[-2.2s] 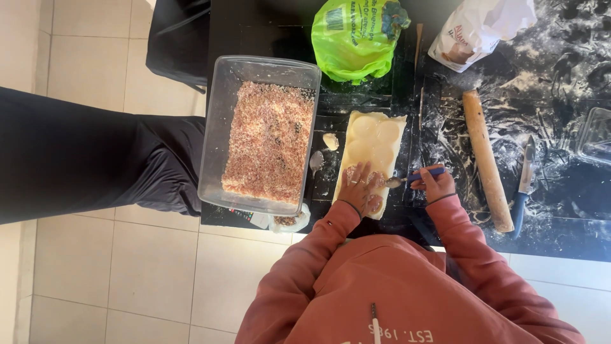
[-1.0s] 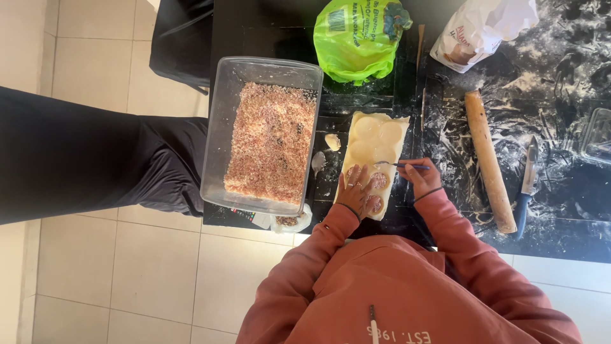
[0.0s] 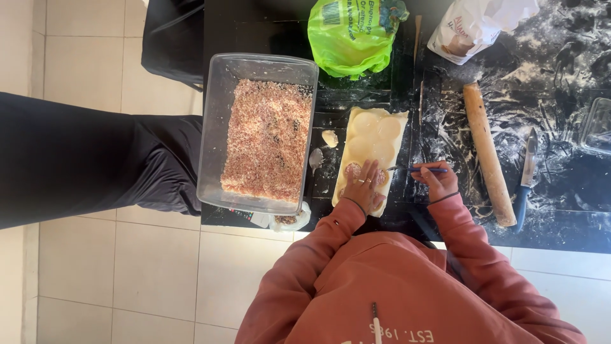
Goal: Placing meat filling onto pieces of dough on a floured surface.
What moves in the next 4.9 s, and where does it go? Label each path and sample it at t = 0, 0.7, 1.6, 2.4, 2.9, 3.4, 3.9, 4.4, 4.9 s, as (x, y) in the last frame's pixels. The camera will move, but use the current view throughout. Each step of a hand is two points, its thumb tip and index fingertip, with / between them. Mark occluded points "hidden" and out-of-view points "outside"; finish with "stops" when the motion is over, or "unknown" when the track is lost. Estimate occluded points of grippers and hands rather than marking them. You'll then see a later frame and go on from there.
blue-handled spoon: (414, 169) (414, 170) (392, 191) (393, 190) (402, 182) (407, 183) (412, 182) stops
left hand: (381, 196)/(376, 168) (384, 197)/(382, 170) (375, 195)/(373, 170) (376, 196)/(375, 170) (374, 194)/(373, 174) (376, 196)/(378, 176) (383, 196)/(386, 175) (382, 193)/(382, 170) (384, 196)/(381, 172)
right hand: (424, 168)/(425, 167) (422, 166)/(425, 165) (391, 200)/(397, 194) (393, 196)/(399, 193) (409, 183)/(416, 187) (416, 182)/(421, 186) (421, 181)/(426, 184) stops

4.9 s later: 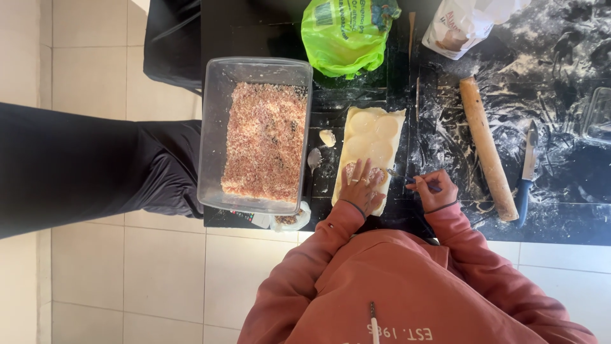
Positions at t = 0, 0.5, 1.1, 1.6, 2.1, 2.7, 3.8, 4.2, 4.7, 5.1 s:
blue-handled spoon: (410, 181) (409, 180) (413, 180) (414, 157) (351, 150) (283, 138) (280, 183) (280, 185) (280, 178) (278, 175)
left hand: (382, 195)/(378, 171) (387, 196)/(381, 169) (381, 192)/(374, 164) (312, 189)/(298, 166) (262, 195)/(238, 182) (231, 201)/(211, 188) (229, 198)/(209, 184) (228, 197)/(210, 184) (225, 200)/(216, 182) (237, 199)/(232, 182)
right hand: (418, 179)/(424, 182) (417, 179)/(423, 183) (421, 178)/(427, 181) (439, 163)/(438, 158) (366, 163)/(356, 151) (285, 132)/(283, 132) (282, 182)/(281, 183) (283, 184)/(281, 186) (280, 175)/(282, 171) (279, 171)/(280, 168)

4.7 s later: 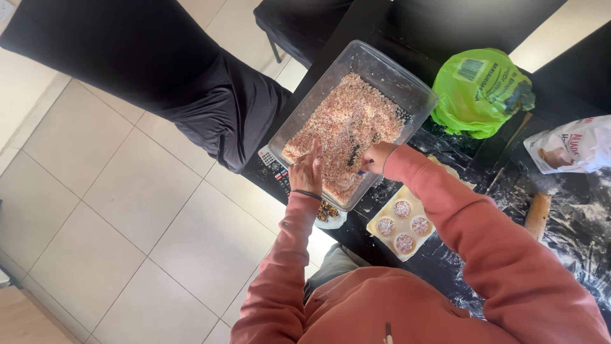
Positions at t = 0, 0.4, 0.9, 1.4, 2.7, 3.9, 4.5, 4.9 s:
blue-handled spoon: (360, 172) (360, 168) (357, 174) (358, 174) (363, 169) (438, 203) (438, 211) (437, 215)
left hand: (320, 159)/(316, 139) (331, 165)/(331, 148) (340, 155)/(346, 148) (339, 156)/(337, 137) (326, 156)/(323, 140) (409, 201)/(412, 182) (436, 203)/(438, 180) (436, 199)/(442, 179)
right hand: (364, 169)/(365, 167) (365, 166)/(365, 163) (361, 174)/(361, 172) (362, 176)/(363, 173) (370, 172)/(371, 169) (445, 211)/(444, 207) (441, 215)/(441, 210) (439, 221)/(439, 214)

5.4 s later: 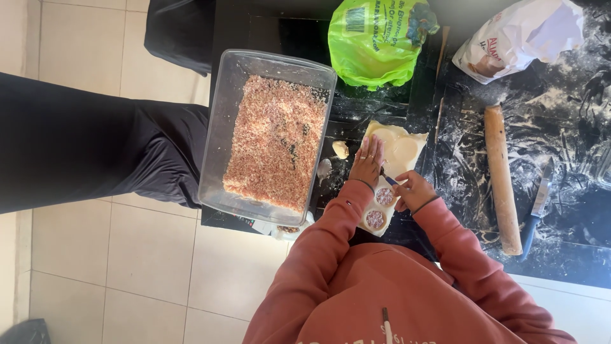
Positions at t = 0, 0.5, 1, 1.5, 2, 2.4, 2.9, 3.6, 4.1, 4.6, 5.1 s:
blue-handled spoon: (390, 181) (395, 183) (403, 183) (411, 171) (409, 170) (408, 169) (402, 166) (302, 187) (279, 208) (288, 209) (288, 209)
dough-covered ravioli mold: (385, 178) (385, 178) (385, 178) (385, 178) (385, 178) (385, 178) (385, 178) (367, 179) (365, 175) (375, 179) (377, 180)
left hand: (381, 161)/(380, 140) (381, 162)/(380, 140) (382, 162)/(380, 137) (353, 176)/(352, 157) (365, 175)/(361, 146) (367, 171)/(366, 145) (358, 171)/(358, 155) (329, 191)/(324, 176) (334, 192)/(328, 175) (349, 184)/(345, 164) (350, 185)/(346, 164)
right hand: (396, 187)/(397, 181) (405, 187)/(399, 186) (417, 191)/(411, 190) (427, 186)/(422, 179) (425, 188)/(420, 177) (425, 188)/(420, 178) (420, 185)/(414, 176) (313, 200)/(309, 193) (272, 238)/(262, 223) (372, 193)/(394, 165) (363, 189)/(377, 161)

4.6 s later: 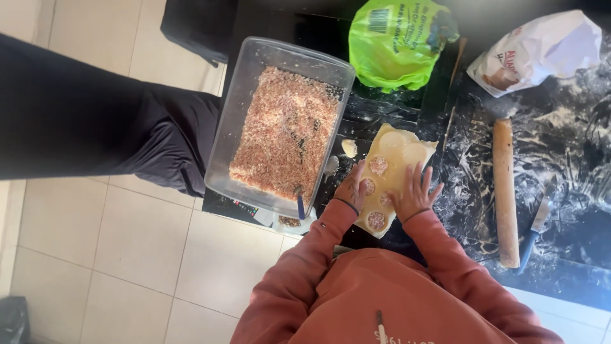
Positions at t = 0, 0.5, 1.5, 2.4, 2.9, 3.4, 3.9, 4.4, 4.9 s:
left hand: (365, 181)/(363, 161) (366, 182)/(364, 162) (374, 191)/(369, 169) (378, 189)/(367, 160) (387, 180)/(374, 146) (386, 176)/(377, 144) (382, 174)/(372, 145) (374, 172)/(370, 151) (363, 184)/(362, 168)
right hand: (387, 193)/(411, 166) (377, 188)/(394, 161) (381, 208)/(402, 184) (389, 198)/(404, 176) (386, 197)/(395, 176) (393, 192)/(398, 171) (384, 193)/(385, 170) (384, 192)/(388, 169) (391, 184)/(392, 180)

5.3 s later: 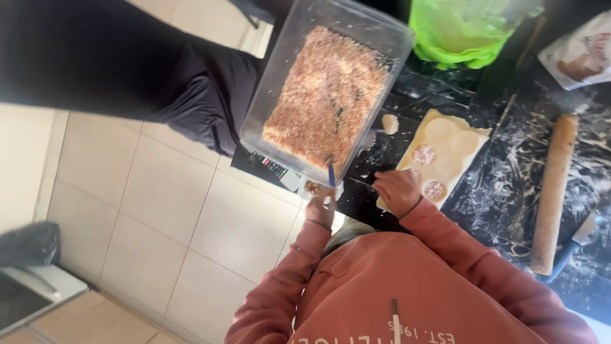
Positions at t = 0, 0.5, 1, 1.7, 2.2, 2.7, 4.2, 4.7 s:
right hand: (375, 187)/(377, 183) (343, 197)/(332, 193) (340, 193)/(335, 187) (336, 194)/(334, 191) (340, 193)/(338, 190) (343, 194)/(340, 189) (347, 191)/(344, 186) (347, 191)/(344, 186)

